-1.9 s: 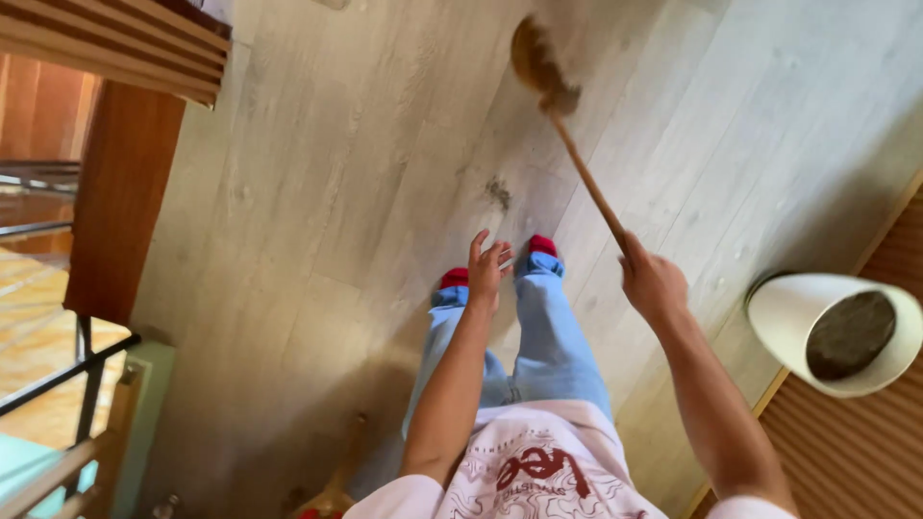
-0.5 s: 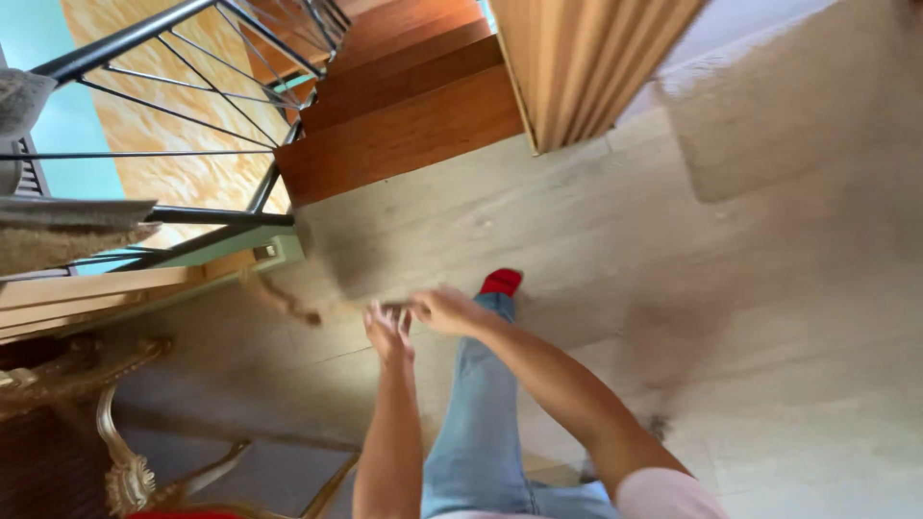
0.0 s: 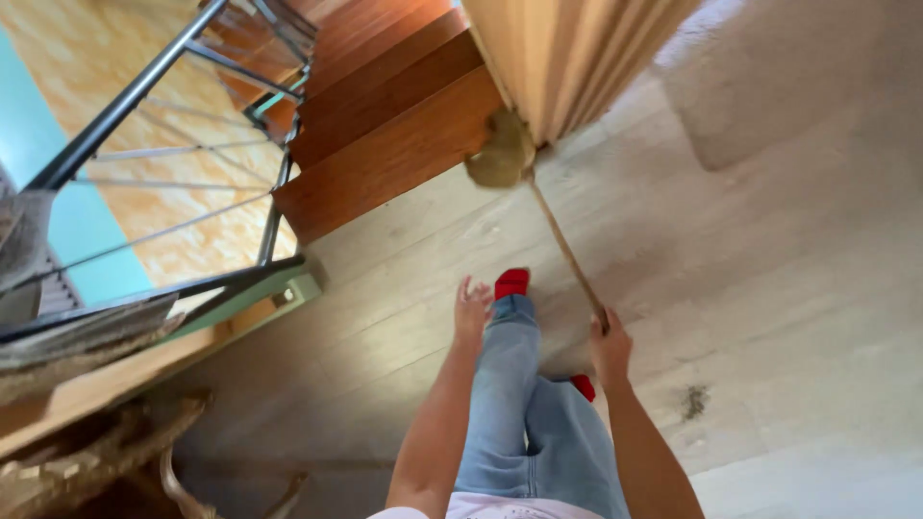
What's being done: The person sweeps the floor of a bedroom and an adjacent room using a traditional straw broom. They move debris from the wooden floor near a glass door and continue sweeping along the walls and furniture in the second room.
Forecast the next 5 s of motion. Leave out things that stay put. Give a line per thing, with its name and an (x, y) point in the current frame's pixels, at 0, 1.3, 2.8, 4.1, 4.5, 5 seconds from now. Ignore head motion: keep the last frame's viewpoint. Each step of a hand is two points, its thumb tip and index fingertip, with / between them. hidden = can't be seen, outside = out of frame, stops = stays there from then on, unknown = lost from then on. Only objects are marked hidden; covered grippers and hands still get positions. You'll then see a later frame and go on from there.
straw broom with wooden handle: (548, 216) (693, 197) (623, 289) (733, 397) (737, 417) (902, 439)
left hand: (478, 284)/(468, 275) (535, 303)/(529, 290) (542, 332)/(538, 322) (667, 400)/(656, 377) (667, 427)/(653, 402) (774, 425)/(784, 365)
right hand: (595, 316)/(606, 304) (696, 272)/(687, 269) (645, 396)/(653, 386) outside outside/(706, 515) outside

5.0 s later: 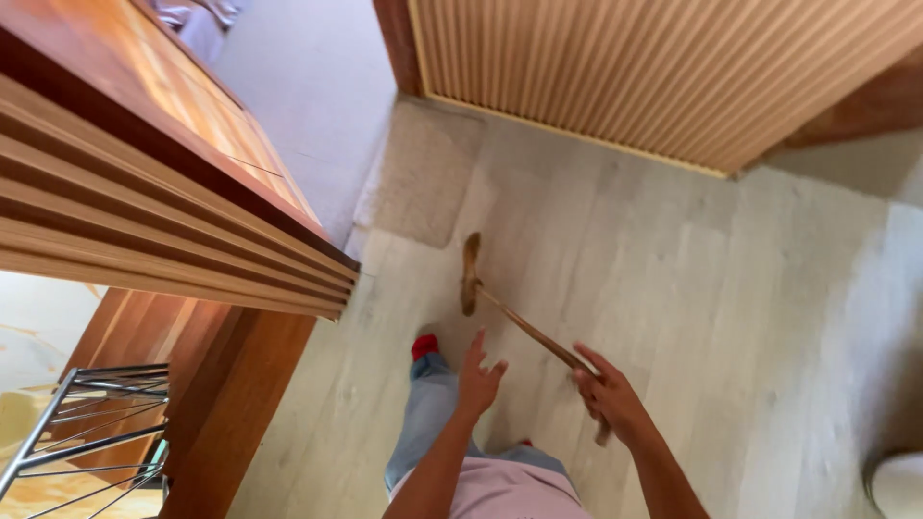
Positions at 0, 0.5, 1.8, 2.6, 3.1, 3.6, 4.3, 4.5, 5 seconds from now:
straw broom with wooden handle: (516, 320) (360, 147) outside outside outside outside outside outside outside
left hand: (506, 363)/(480, 329) (381, 173)/(374, 147) outside outside outside outside outside outside outside
right hand: (578, 371)/(575, 357) (372, 147)/(364, 158) outside outside outside outside outside outside outside

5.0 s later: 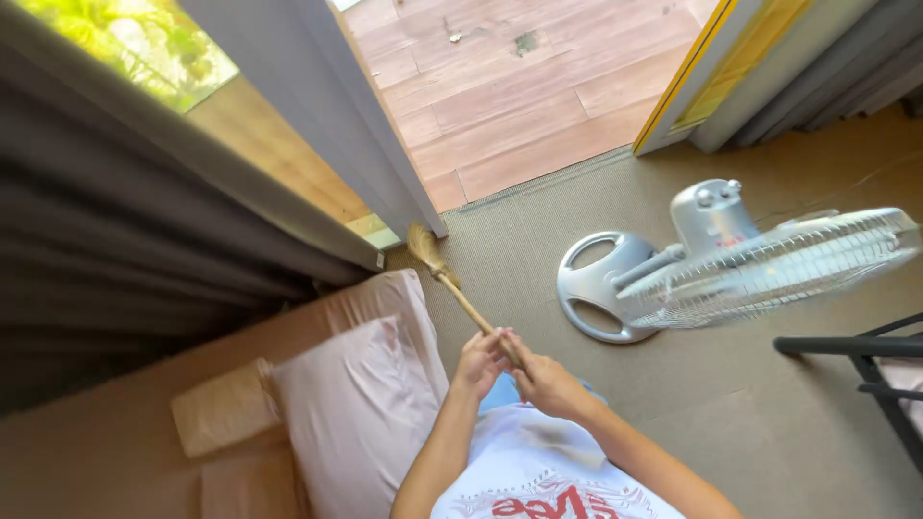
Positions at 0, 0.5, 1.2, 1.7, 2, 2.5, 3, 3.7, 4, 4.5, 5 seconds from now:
straw broom with wooden handle: (470, 310) (488, 194) (536, 145) (474, 101) (575, 84) (494, 98) (392, 108) (597, 86) (504, 119) (589, 35) (506, 77)
left hand: (498, 331)/(505, 330) (517, 225)/(515, 227) (509, 177)/(508, 187) (485, 151)/(487, 164) (497, 149)/(499, 163) (476, 158)/(481, 166) (445, 163)/(455, 171) (523, 120)/(537, 128) (521, 131)/(527, 140) (593, 91)/(604, 104) (520, 117)/(517, 131)
right hand: (514, 381)/(506, 340) (521, 234)/(526, 227) (533, 166)/(536, 170) (505, 123)/(508, 125) (589, 113)/(601, 108) (513, 117)/(517, 120) (447, 103)/(448, 104) (600, 108)/(608, 118) (531, 127)/(529, 132) (617, 70)/(628, 65) (520, 98)/(523, 98)

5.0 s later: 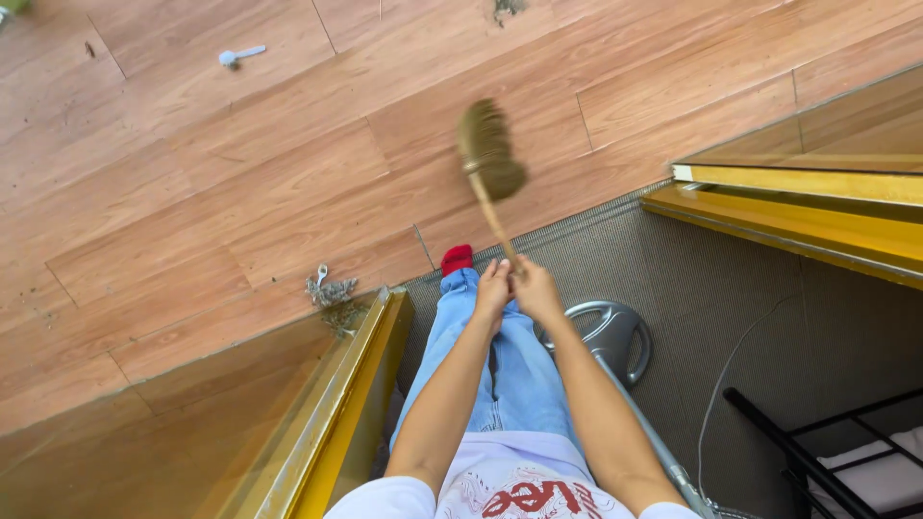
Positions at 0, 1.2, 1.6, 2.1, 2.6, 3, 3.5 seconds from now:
straw broom with wooden handle: (487, 211) (400, 201) (443, 262) (311, 307) (233, 282) (198, 263) (188, 266)
grey debris clump with white plastic piece: (330, 290) (330, 290) (330, 290) (330, 290) (310, 283) (269, 270) (269, 263)
left hand: (507, 262)/(500, 256) (479, 243)/(489, 231) (463, 282)/(477, 272) (383, 317)/(393, 298) (332, 288)/(344, 267) (330, 276)/(341, 255) (314, 256)/(327, 238)
right hand: (512, 271)/(515, 256) (462, 224)/(459, 201) (480, 291)/(478, 281) (382, 297)/(377, 267) (229, 222)/(229, 217) (184, 183)/(189, 174) (172, 210)/(172, 206)

